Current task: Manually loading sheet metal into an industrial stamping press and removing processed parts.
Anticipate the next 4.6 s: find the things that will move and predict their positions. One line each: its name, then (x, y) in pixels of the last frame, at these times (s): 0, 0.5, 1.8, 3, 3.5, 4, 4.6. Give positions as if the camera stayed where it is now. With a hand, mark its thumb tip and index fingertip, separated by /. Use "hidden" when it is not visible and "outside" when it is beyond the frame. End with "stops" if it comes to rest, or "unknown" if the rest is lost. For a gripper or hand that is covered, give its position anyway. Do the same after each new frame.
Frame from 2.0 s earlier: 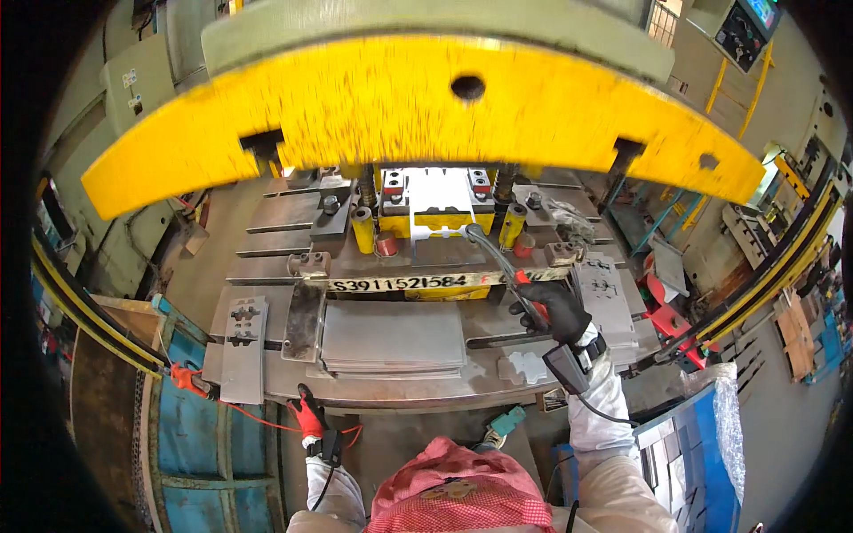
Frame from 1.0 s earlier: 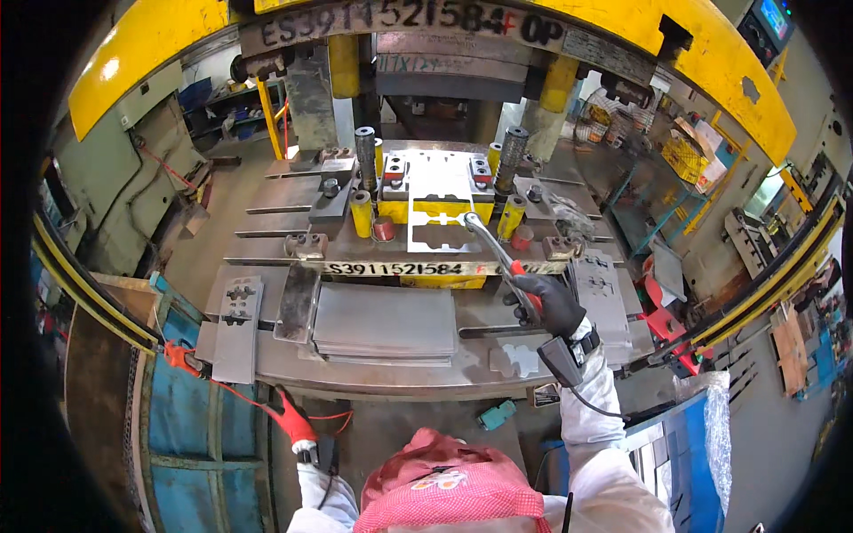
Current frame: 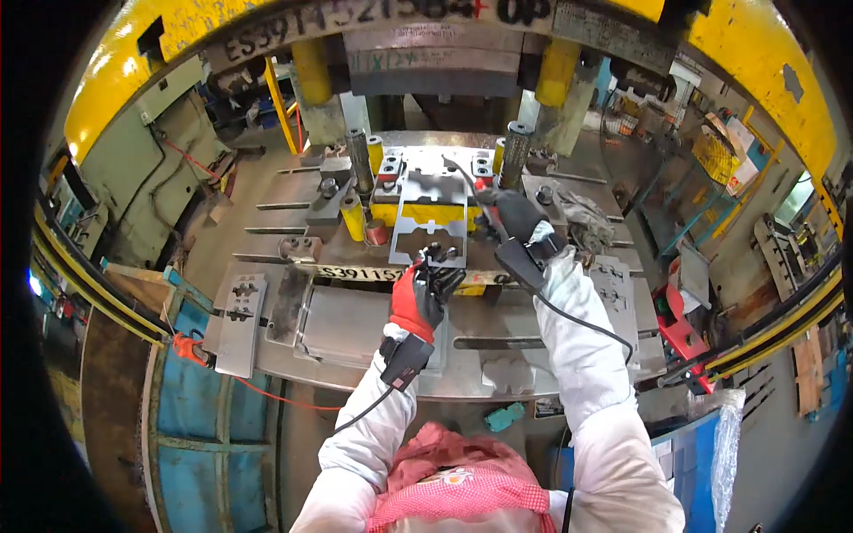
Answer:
red-handled pickup tongs: (476, 191) (554, 401) (534, 365) (466, 357) (473, 345) (479, 405) (543, 376)
rectangular metal sheet: (432, 213) (433, 214) (202, 393) hidden hidden hidden hidden
rectangular metal sheet: hidden hidden hidden (368, 324) (370, 327) (381, 369) (437, 211)
small stamped metal part: (435, 185) (515, 352) hidden (504, 376) stops
left hand: (423, 264)/(438, 252) (411, 259)/(422, 243) (232, 451)/(226, 444) (299, 428)/(290, 411) (360, 408)/(370, 390) (390, 424)/(392, 405) (403, 226)/(410, 231)
right hand: (479, 204)/(476, 202) (560, 431)/(554, 423) (539, 392)/(535, 389) (474, 391)/(473, 374) (483, 383)/(482, 363) (510, 436)/(501, 426) (552, 420)/(532, 416)

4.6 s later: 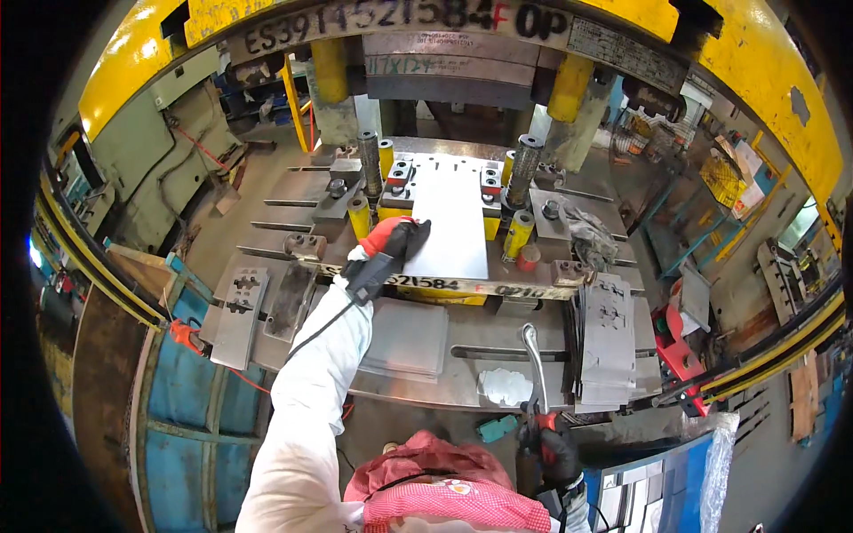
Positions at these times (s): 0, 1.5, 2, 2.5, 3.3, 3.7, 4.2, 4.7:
red-handled pickup tongs: (541, 389) (502, 320) stops
left hand: (414, 229)/(420, 234) (271, 366)/(250, 358) (298, 361)/(269, 358) (300, 359)/(269, 356) (300, 358)/(269, 355) (300, 358)/(269, 354) (300, 356)/(269, 353) (292, 366)/(261, 364)
right hand: (546, 433)/(526, 428) (523, 352)/(506, 343) (526, 351)/(510, 341) (525, 350)/(510, 347) (527, 348)/(512, 344) (526, 350)/(510, 340) (524, 351)/(509, 342) (524, 350)/(510, 348)

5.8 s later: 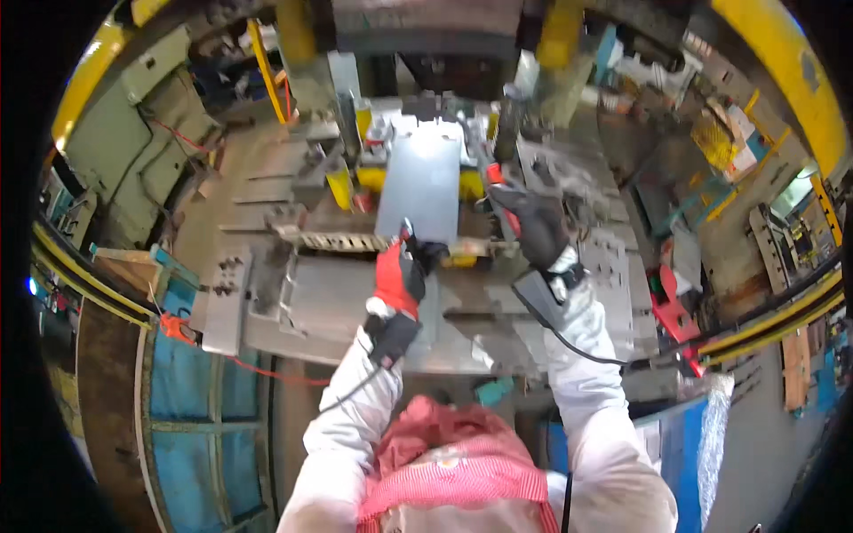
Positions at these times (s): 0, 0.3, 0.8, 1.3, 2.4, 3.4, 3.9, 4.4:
red-handled pickup tongs: (488, 168) (548, 347) (540, 379) (540, 376) (525, 390) (490, 314) (483, 250) (485, 249)
rectangular metal sheet: (421, 184) (425, 185) (428, 161) (422, 150) (414, 160) stops
small stamped metal part: (437, 107) (505, 293) (499, 351) stops
left hand: (406, 228)/(430, 233) (405, 228)/(416, 229) (416, 199)/(429, 196) (429, 188)/(426, 188) (364, 260)/(378, 250) (295, 345)/(273, 328) stops
right hand: (505, 198)/(494, 187) (558, 383)/(550, 365) (547, 408)/(542, 404) (544, 410)/(538, 401) (530, 423)/(520, 417) (491, 353)/(492, 335) (483, 283)/(481, 271) (488, 279)/(481, 271)

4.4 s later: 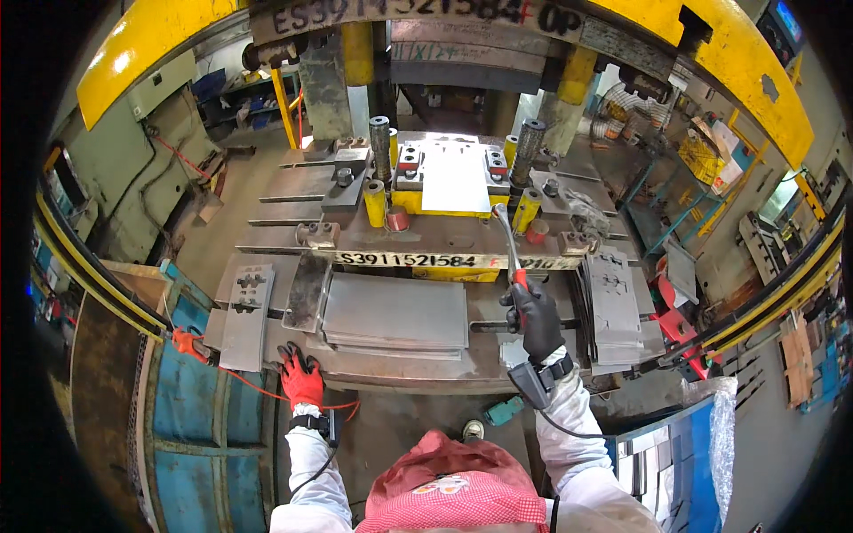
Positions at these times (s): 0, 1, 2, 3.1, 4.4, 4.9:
red-handled pickup tongs: (514, 260) (546, 406) (547, 409) (542, 272) (567, 352) (557, 357)
rectangular metal sheet: (454, 175) (454, 175) (454, 175) (454, 175) (484, 185) (493, 260)
left hand: (315, 365)/(293, 347) (314, 365)/(293, 347) (312, 361)/(292, 343) (302, 374)/(280, 359) (438, 213)/(452, 211) (441, 297)/(463, 284)
right hand: (519, 286)/(510, 280) (537, 438)/(534, 431) (543, 438)/(536, 431) (546, 310)/(535, 297) (582, 375)/(562, 372) (586, 381)/(557, 381)

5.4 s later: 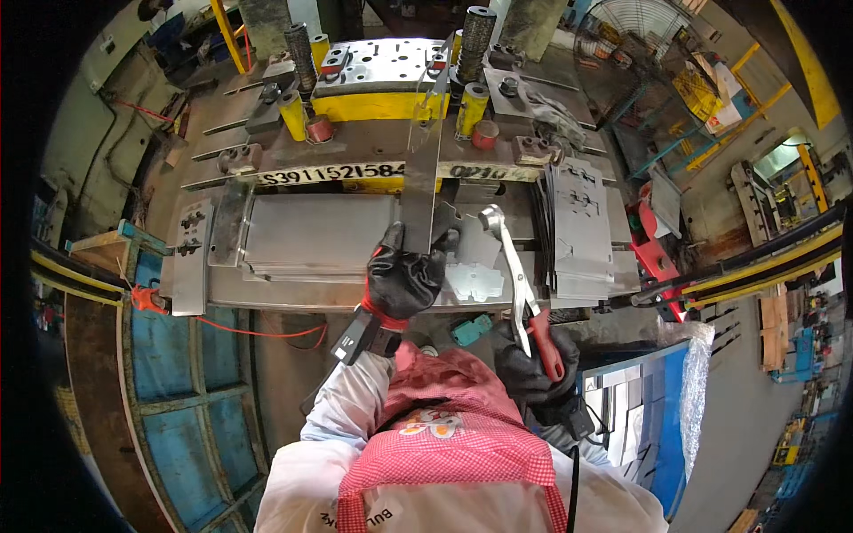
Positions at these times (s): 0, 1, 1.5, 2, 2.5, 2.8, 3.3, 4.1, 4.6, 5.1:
red-handled pickup tongs: (521, 288) (497, 312) (505, 307) (509, 329) (497, 327) (541, 314) (461, 335) (459, 285) (454, 296) (450, 139)
rectangular metal sheet: (424, 167) (464, 244) (492, 271) (435, 196) (395, 220) (323, 266) (279, 338) (357, 261) (334, 263) (372, 89)
small stamped metal part: hidden (420, 308) (408, 310) (478, 273) (469, 279) stops
left hand: (392, 247)/(408, 223) (370, 245)/(392, 245) (376, 244)/(386, 237) (340, 282)/(367, 281) (359, 301)/(371, 306) (289, 281)/(284, 250) (315, 237)/(325, 233) (297, 153)/(301, 140) (334, 154)/(337, 145) (297, 132)/(309, 125)
right hand: (559, 336)/(521, 331) (543, 347)/(526, 290) (544, 339)/(525, 287) (509, 366)/(496, 361) (499, 361)/(492, 361) (529, 354)/(541, 326) (507, 366)/(493, 311) (500, 321)/(496, 271) (485, 332)/(477, 292) (471, 164)/(452, 165)

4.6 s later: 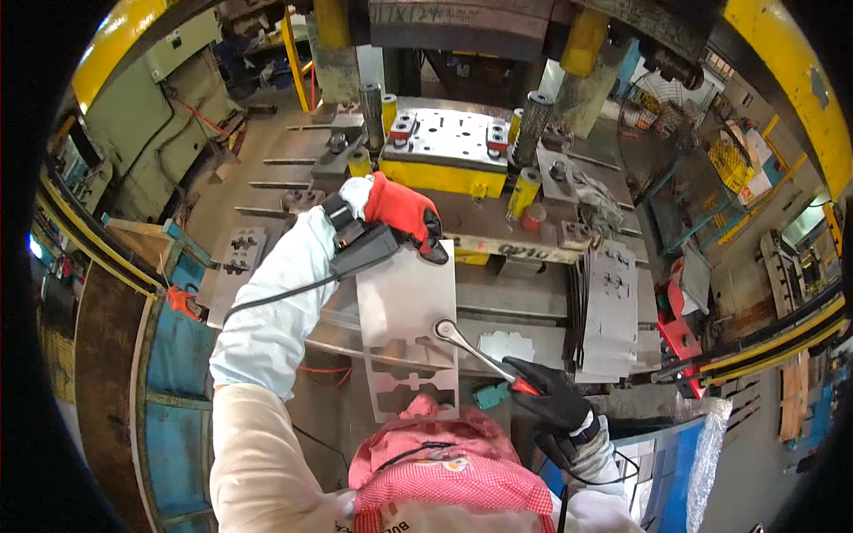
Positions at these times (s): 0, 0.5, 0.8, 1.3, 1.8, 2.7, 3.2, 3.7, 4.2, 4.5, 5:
red-handled pickup tongs: (490, 362) (504, 220) (491, 209) (487, 196) (518, 241) (533, 421) (538, 429) (540, 419) (538, 415) (533, 425) (514, 267)
rectangular metal sheet: (409, 326) (453, 186) (447, 178) (444, 174) (443, 168) (446, 166) (447, 166) (446, 166) (446, 167) (442, 191) (446, 165)
left hand: (396, 216)/(399, 208) (366, 190)/(376, 185) (407, 237)/(431, 242) (419, 205)/(449, 210) (416, 209)/(447, 210) (420, 202)/(450, 204) (420, 203)/(450, 204) (419, 202)/(449, 204) (418, 201)/(446, 205) stops
right hand: (513, 397)/(511, 360) (521, 246)/(503, 244) (498, 231)/(484, 233) (490, 206)/(478, 214) (519, 278)/(512, 264) (520, 451)/(513, 442) (527, 456)/(523, 447) (528, 445)/(524, 435) (529, 444)/(523, 434) (523, 452)/(517, 442) (510, 312)/(510, 291)

